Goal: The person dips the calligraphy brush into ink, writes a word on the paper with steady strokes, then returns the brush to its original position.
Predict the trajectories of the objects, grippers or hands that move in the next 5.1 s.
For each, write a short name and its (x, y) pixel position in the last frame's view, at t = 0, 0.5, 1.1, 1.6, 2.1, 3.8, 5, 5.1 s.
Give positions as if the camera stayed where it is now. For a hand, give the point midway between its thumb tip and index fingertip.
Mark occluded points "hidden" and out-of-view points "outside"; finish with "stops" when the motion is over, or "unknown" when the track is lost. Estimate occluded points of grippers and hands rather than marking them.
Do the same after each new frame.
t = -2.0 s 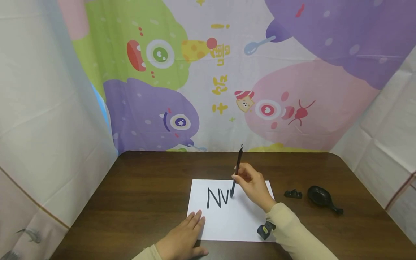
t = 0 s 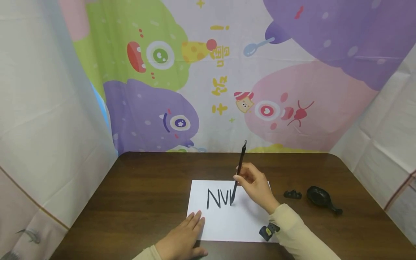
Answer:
black calligraphy brush: (239, 173) (245, 167) (247, 166) (244, 167) (242, 168) (240, 175) (246, 166) (246, 166)
right hand: (232, 172) (238, 168) (240, 167) (237, 167) (236, 169) (233, 174) (239, 166) (239, 166)

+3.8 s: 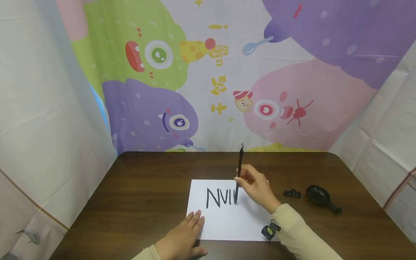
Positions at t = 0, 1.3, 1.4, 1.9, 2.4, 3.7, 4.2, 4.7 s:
black calligraphy brush: (239, 174) (245, 166) (245, 165) (245, 165) (244, 167) (244, 172) stops
right hand: (232, 174) (238, 166) (238, 165) (238, 166) (238, 167) (238, 172) stops

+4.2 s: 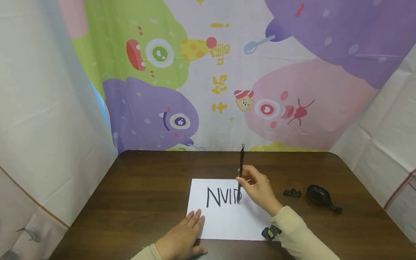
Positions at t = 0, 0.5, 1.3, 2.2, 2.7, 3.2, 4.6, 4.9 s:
black calligraphy brush: (240, 173) (242, 171) (260, 163) (256, 165) (254, 167) (253, 169) (252, 175) (251, 175)
right hand: (234, 173) (235, 170) (252, 163) (248, 165) (247, 168) (245, 170) (244, 175) (244, 175)

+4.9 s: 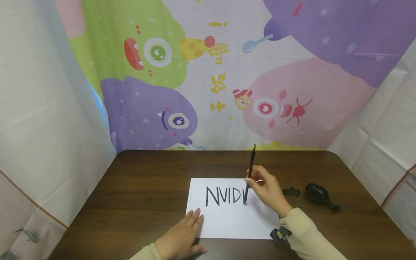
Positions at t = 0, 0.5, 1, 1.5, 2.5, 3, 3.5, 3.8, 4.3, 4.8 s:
black calligraphy brush: (250, 174) (253, 170) (259, 164) (257, 166) (254, 170) (253, 172) (252, 175) (250, 176) (253, 173) (258, 167)
right hand: (243, 174) (246, 169) (251, 164) (250, 167) (246, 170) (246, 172) (244, 175) (243, 176) (246, 174) (250, 168)

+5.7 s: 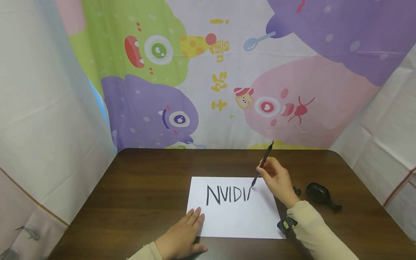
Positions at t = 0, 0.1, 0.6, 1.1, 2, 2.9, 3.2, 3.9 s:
black calligraphy brush: (262, 165) (262, 165) (262, 167) (263, 168) (265, 172) (272, 171) (272, 166) (264, 168)
right hand: (255, 165) (254, 165) (254, 167) (255, 169) (258, 173) (263, 171) (263, 167) (256, 168)

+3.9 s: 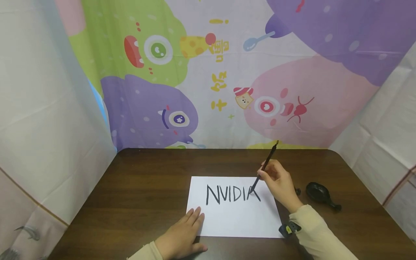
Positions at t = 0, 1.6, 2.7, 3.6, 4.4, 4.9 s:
black calligraphy brush: (264, 168) (267, 168) (282, 158) (302, 149) (298, 166) (294, 171)
right hand: (255, 168) (258, 168) (273, 157) (294, 146) (290, 155) (287, 162)

